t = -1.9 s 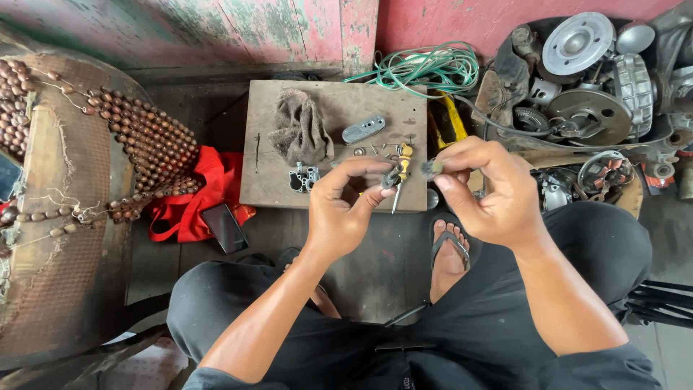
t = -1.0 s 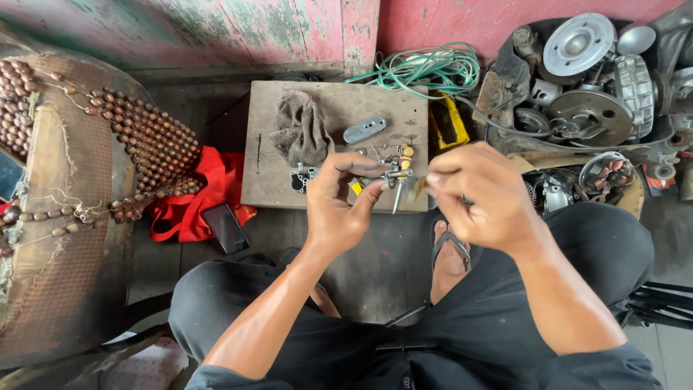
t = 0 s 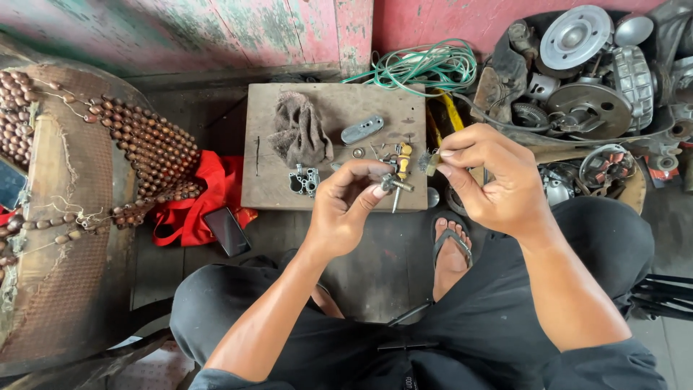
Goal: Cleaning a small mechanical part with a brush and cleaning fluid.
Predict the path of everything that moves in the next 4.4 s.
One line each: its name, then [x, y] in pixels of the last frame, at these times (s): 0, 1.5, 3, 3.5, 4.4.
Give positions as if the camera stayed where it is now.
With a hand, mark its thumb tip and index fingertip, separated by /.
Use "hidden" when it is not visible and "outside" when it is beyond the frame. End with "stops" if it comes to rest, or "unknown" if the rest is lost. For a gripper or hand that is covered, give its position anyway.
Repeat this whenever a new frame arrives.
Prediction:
small metal carburetor part with brass tube: [392, 182] [379, 177] [390, 198] stops
yellow-handled brush: [439, 158] [438, 156] [426, 172] [435, 158] [435, 165]
left hand: [381, 184]/[385, 168] [364, 170]/[381, 173] [380, 176]/[390, 188] [374, 174]/[387, 190] [376, 182]/[392, 187]
right hand: [442, 161]/[443, 162] [435, 155]/[434, 171] [419, 178]/[421, 194] [433, 162]/[433, 177] [439, 167]/[433, 176]

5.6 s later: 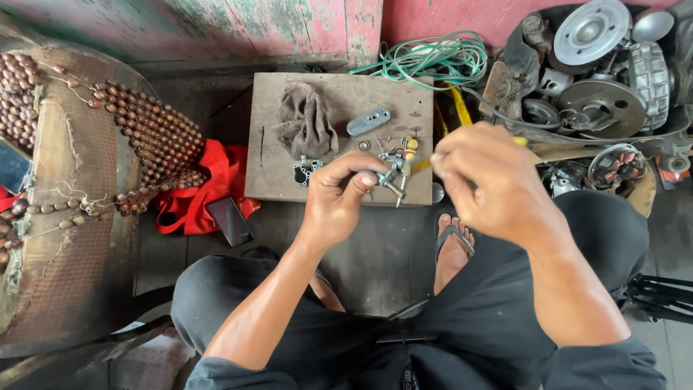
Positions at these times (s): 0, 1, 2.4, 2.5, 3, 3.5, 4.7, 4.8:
yellow-handled brush: [444, 158] [441, 154] [424, 151] [424, 151] [415, 162] [423, 148] [437, 167] [437, 167]
left hand: [373, 174]/[386, 173] [375, 172]/[388, 170] [378, 174]/[376, 158] [383, 180]/[381, 159] [388, 195]/[377, 166] [370, 174]/[374, 166] [384, 188]/[387, 182] [386, 189]/[387, 183]
right hand: [441, 163]/[445, 178] [446, 157]/[448, 170] [400, 193]/[399, 160] [401, 191]/[398, 161] [388, 203]/[385, 167] [391, 190]/[398, 149] [394, 196]/[405, 182] [395, 197]/[405, 182]

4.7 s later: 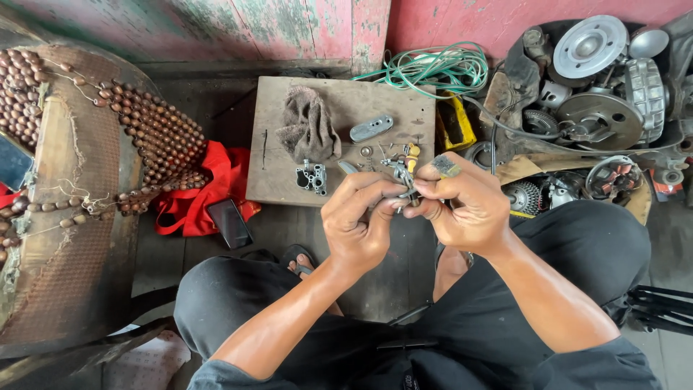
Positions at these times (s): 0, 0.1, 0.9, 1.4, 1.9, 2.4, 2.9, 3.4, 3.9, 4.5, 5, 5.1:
small metal carburetor part with brass tube: [409, 190] [409, 190] [410, 191] [401, 189] [409, 194] [404, 188] [406, 192] [405, 196] [404, 194] [401, 184] [402, 173] [403, 173]
yellow-handled brush: [449, 173] [450, 173] [460, 185] [465, 179] [453, 180] [458, 182] [456, 183] [454, 187] [449, 190] [473, 160] [465, 164] [463, 167]
left hand: [397, 192]/[400, 187] [400, 193]/[401, 188] [401, 197]/[399, 187] [410, 197]/[397, 170] [403, 185]/[409, 181] [401, 181]/[405, 177] [401, 181]/[406, 184] [401, 183]/[408, 185] [403, 185]/[406, 183] [395, 187]/[392, 168] [395, 186]/[397, 165] [397, 188]/[397, 168]
right hand: [406, 201]/[417, 187] [406, 201]/[417, 188] [412, 194]/[423, 176] [459, 187]/[473, 172] [439, 188]/[435, 202] [441, 190]/[447, 212] [440, 189]/[442, 214] [439, 190]/[443, 217] [438, 192]/[436, 214] [473, 161]/[470, 163] [462, 167]/[459, 168] [458, 173]/[453, 176]

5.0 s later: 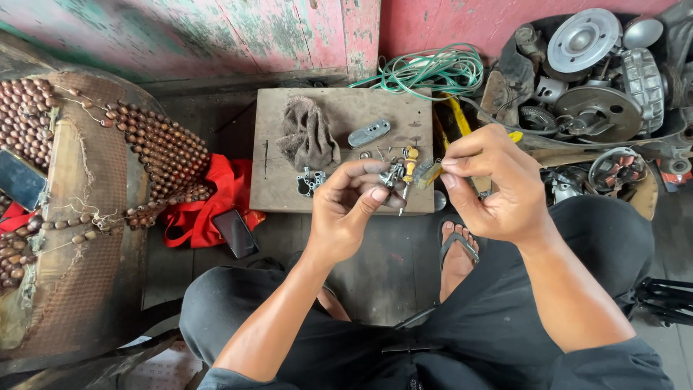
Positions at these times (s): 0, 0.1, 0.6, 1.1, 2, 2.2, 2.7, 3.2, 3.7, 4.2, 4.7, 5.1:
small metal carburetor part with brass tube: [391, 177] [392, 176] [392, 190] [393, 192] [393, 186] [393, 185] [388, 193] [386, 191] [377, 187] stops
yellow-handled brush: [449, 165] [448, 168] [432, 172] [422, 183] [436, 167] [437, 164] [439, 173] [425, 188] [417, 187] [423, 186] [437, 168] [426, 171]
left hand: [385, 190]/[386, 169] [388, 192]/[387, 172] [385, 188]/[384, 184] [388, 188]/[390, 188] [383, 189]/[382, 181] [381, 188]/[380, 182] [382, 187]/[383, 183] [382, 185]/[381, 184] [373, 182]/[374, 179] [379, 187]/[378, 185] [374, 185]/[376, 184] [372, 182]/[374, 182]
right hand: [447, 168]/[444, 169] [443, 174]/[438, 177] [426, 180]/[426, 191] [415, 192]/[419, 204] [436, 164]/[436, 164] [439, 160]/[439, 160] [430, 174]/[435, 193] [421, 185]/[424, 195] [410, 191]/[418, 207] [415, 183]/[420, 194] [423, 171]/[434, 193] [416, 171]/[430, 194]

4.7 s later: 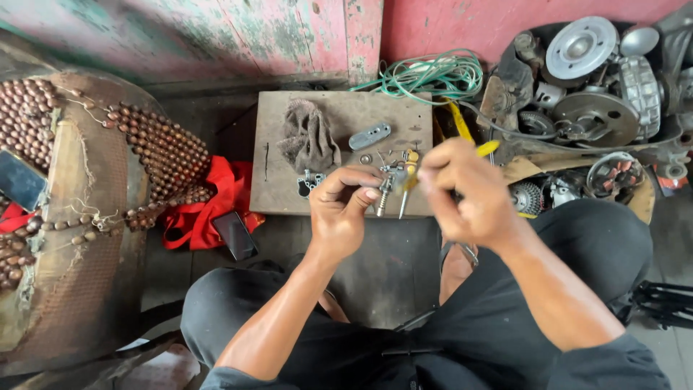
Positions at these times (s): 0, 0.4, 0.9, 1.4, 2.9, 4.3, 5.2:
yellow-handled brush: [439, 170] [428, 173] [444, 156] [437, 162] [425, 180] [433, 184] [442, 162]
right hand: [425, 173]/[435, 195] [417, 173]/[432, 196] [430, 158]/[437, 175] [432, 161]/[439, 183] [419, 185]/[420, 193] [418, 192]/[422, 209] [437, 165]/[436, 173]

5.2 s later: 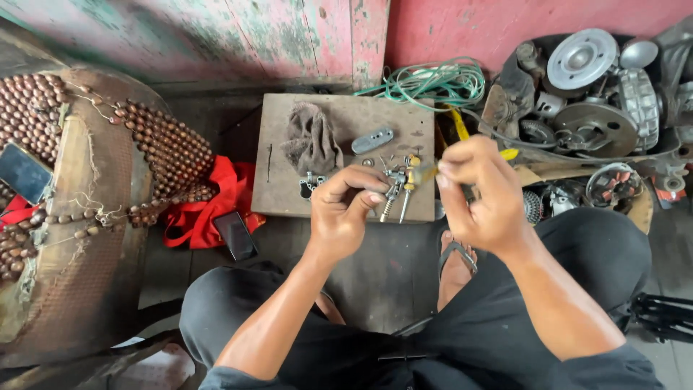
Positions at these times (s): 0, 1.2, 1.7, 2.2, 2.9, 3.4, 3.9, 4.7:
yellow-handled brush: [449, 167] [437, 173] [462, 181] [456, 180] [457, 167] [430, 173] [433, 177] [437, 174]
left hand: [383, 192]/[384, 191] [381, 185]/[382, 182] [394, 196]/[397, 177] [399, 192]/[396, 174] [384, 187]/[392, 179] stops
right hand: [445, 169]/[443, 177] [434, 177]/[438, 172] [414, 193]/[434, 181] [412, 191]/[416, 181] [450, 174]/[449, 164] [426, 171]/[424, 179] [417, 174]/[418, 182] [420, 172]/[420, 180]

